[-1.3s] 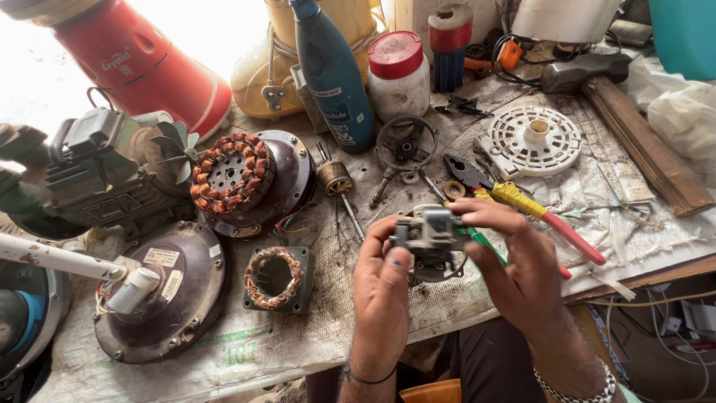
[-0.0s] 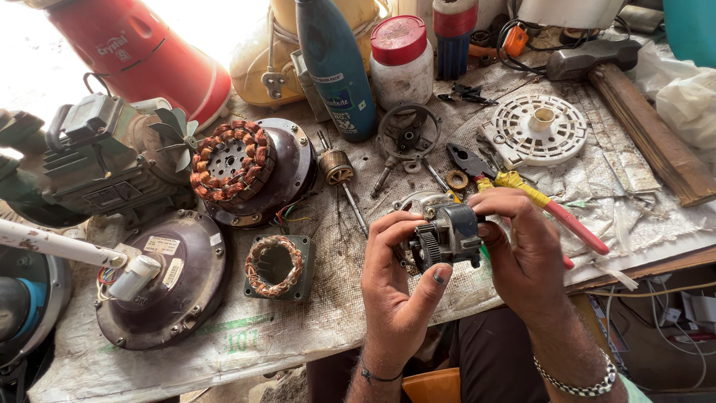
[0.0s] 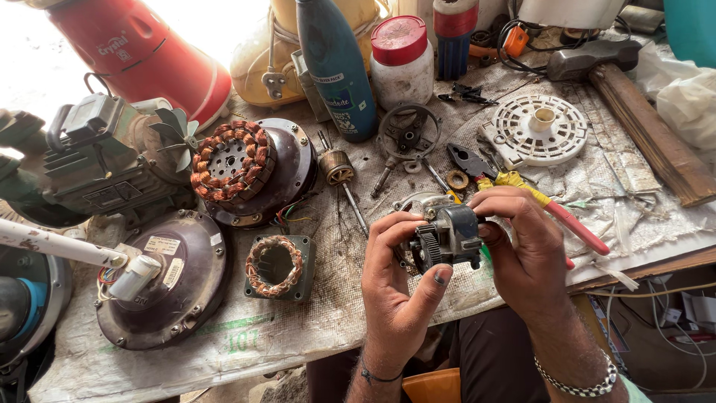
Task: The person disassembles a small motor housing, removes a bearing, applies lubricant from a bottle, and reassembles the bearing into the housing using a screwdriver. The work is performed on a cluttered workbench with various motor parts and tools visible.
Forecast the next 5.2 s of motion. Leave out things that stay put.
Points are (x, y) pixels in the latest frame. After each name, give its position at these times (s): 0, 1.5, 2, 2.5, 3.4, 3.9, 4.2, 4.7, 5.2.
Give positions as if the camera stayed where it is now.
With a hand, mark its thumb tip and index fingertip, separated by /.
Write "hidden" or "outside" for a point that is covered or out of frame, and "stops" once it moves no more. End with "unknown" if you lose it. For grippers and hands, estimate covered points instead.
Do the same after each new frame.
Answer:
grey metal motor housing with black gears: (441, 236) (433, 221) (422, 222) (409, 228) (392, 233) (395, 232) (394, 224) (405, 230) (413, 241)
left hand: (446, 267)/(422, 225) (443, 261)/(401, 198) (426, 268)/(375, 191) (370, 237)/(389, 199) (342, 216)/(374, 184) (347, 209)/(380, 185) (348, 210)/(368, 178) (401, 242)/(366, 187) (419, 272)/(372, 202)
right hand: (474, 221)/(479, 211) (453, 232)/(468, 187) (476, 248)/(451, 181) (451, 254)/(443, 191) (428, 254)/(435, 242) (431, 251)/(439, 248) (426, 281)/(446, 212) (421, 256)/(438, 199) (436, 266)/(451, 208)

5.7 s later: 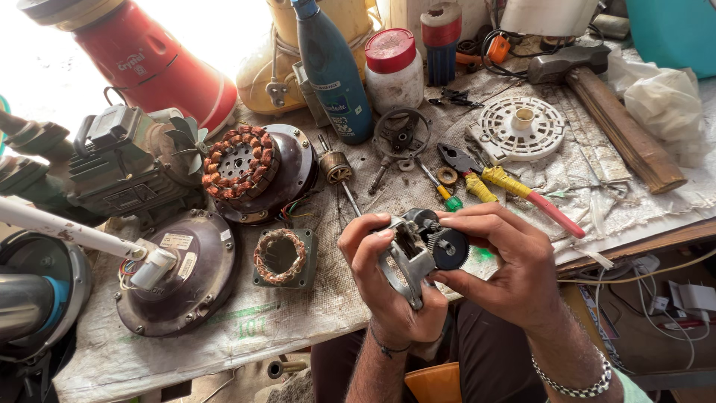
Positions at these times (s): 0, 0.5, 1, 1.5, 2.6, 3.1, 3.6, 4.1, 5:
grey metal motor housing with black gears: (418, 252) (415, 247) (407, 238) (405, 221) (402, 221) (407, 223) (405, 225) (434, 268) (416, 234)
left hand: (423, 280)/(385, 230) (422, 276)/(377, 220) (416, 261)/(369, 212) (440, 249)/(375, 224) (421, 237)/(406, 240) (423, 235)/(385, 215) (423, 235)/(385, 217) (466, 287)/(393, 263) (453, 256)/(375, 194)
right hand: (433, 275)/(445, 220) (431, 285)/(439, 224) (464, 230)/(453, 220) (461, 232)/(463, 208) (440, 255)/(429, 214) (428, 237)/(424, 204) (442, 245)/(439, 239) (504, 184)/(498, 169) (434, 255)/(430, 220)

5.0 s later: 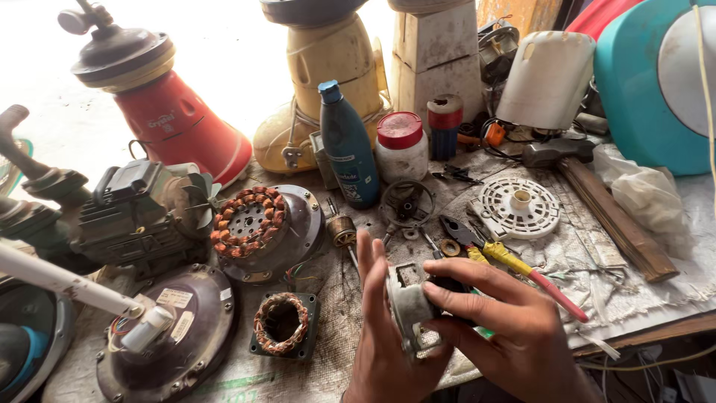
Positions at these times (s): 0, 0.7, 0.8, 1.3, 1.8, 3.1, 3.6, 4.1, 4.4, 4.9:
grey metal motor housing with black gears: (421, 305) (429, 313) (429, 314) (442, 324) (464, 351) (407, 281) (414, 283) (407, 282) stops
green-handled screwdriver: (444, 256) (444, 256) (444, 256) (444, 256) (444, 256) (468, 273) (540, 252) (443, 260) (434, 257) (427, 252)
left hand: (457, 330)/(382, 262) (457, 345)/(386, 287) (456, 341)/(399, 300) (483, 357)/(388, 286) (469, 370)/(402, 314) (427, 318)/(381, 242) (445, 306)/(403, 243) (446, 306)/(408, 256) stops
right hand: (437, 327)/(434, 291) (483, 292)/(492, 280) (465, 321)/(467, 296) (479, 299)/(465, 278) (548, 341)/(560, 322) (475, 295)/(488, 271) (539, 247)/(603, 211) (449, 249)/(479, 199) (442, 250)/(466, 204) (414, 255)/(441, 202)

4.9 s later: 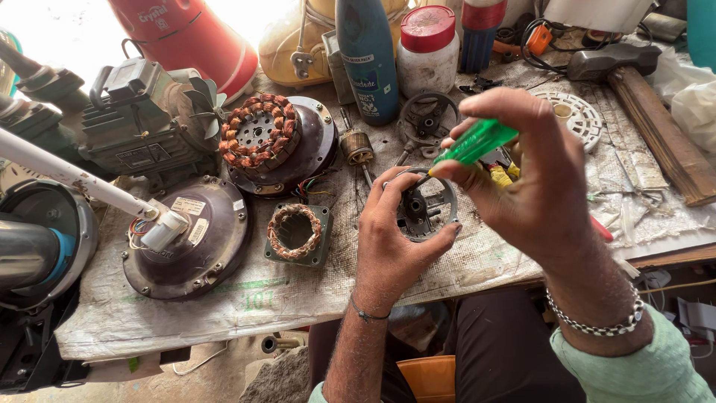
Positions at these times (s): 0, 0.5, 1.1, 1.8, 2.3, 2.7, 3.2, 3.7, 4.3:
green-handled screwdriver: (454, 158) (432, 165) (445, 154) (432, 153) (429, 156) (438, 147) (432, 148) (471, 163) (472, 197)
left hand: (454, 229)/(419, 179) (453, 222)/(417, 173) (450, 225)/(420, 175) (450, 227)/(416, 176) (445, 229)/(414, 179) (445, 233)/(413, 180) (445, 231)/(415, 179) (448, 232)/(416, 182) (451, 236)/(427, 211)
right hand: (434, 171)/(473, 108) (415, 173)/(412, 124) (424, 166)/(451, 106) (415, 165)/(426, 97) (413, 167)/(417, 99) (412, 162)/(427, 94) (419, 166)/(436, 85) (439, 176)/(482, 104) (448, 212)/(497, 150)

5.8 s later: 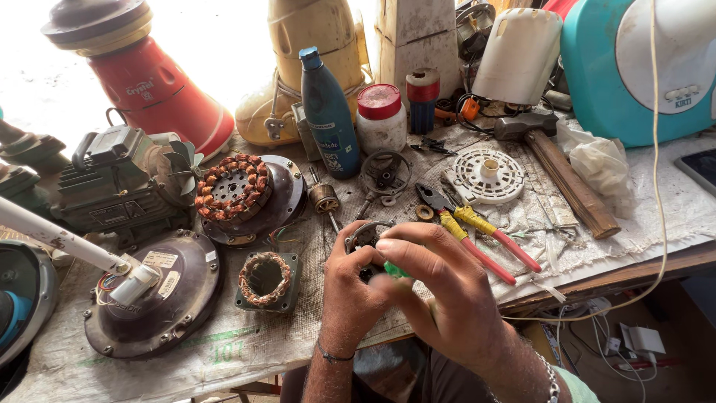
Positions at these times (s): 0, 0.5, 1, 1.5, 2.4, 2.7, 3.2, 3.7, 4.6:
green-handled screwdriver: (394, 269) (391, 273) (386, 267) (399, 257) (405, 253) (412, 249) (434, 225) (400, 215) (400, 215)
left hand: (405, 277)/(387, 263) (409, 277)/(398, 261) (409, 274)/(396, 252) (410, 274)/(384, 268) (410, 275)/(386, 266) (414, 272)/(383, 241) (423, 274)/(354, 209) (419, 276)/(365, 212) (422, 280)/(373, 214)
right hand: (381, 288)/(392, 246) (405, 296)/(397, 286) (402, 270)/(386, 251) (389, 268)/(400, 224) (404, 265)/(417, 211) (418, 260)/(437, 202) (436, 228)/(458, 219) (391, 252)/(395, 238) (389, 245)/(390, 238)

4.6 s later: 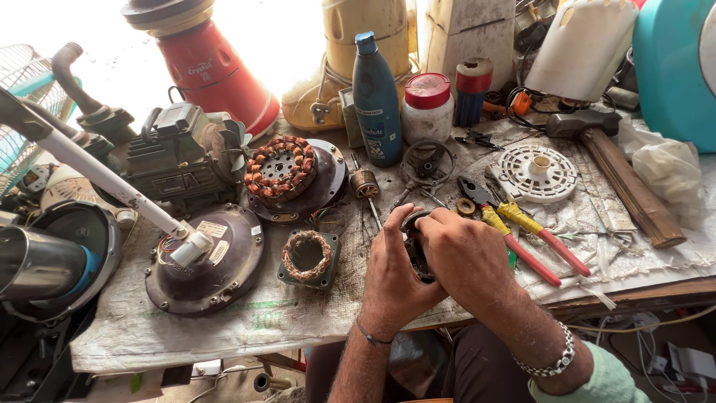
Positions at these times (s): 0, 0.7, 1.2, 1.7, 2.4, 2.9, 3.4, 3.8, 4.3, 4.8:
right hand: (425, 237)/(426, 230) (422, 233)/(416, 223) (422, 236)/(420, 224) (421, 236)/(417, 222) (420, 232)/(418, 221) (420, 233)/(420, 222) (421, 231)/(424, 222) (418, 237)/(420, 223) (434, 227)/(435, 212) (424, 264)/(441, 248)

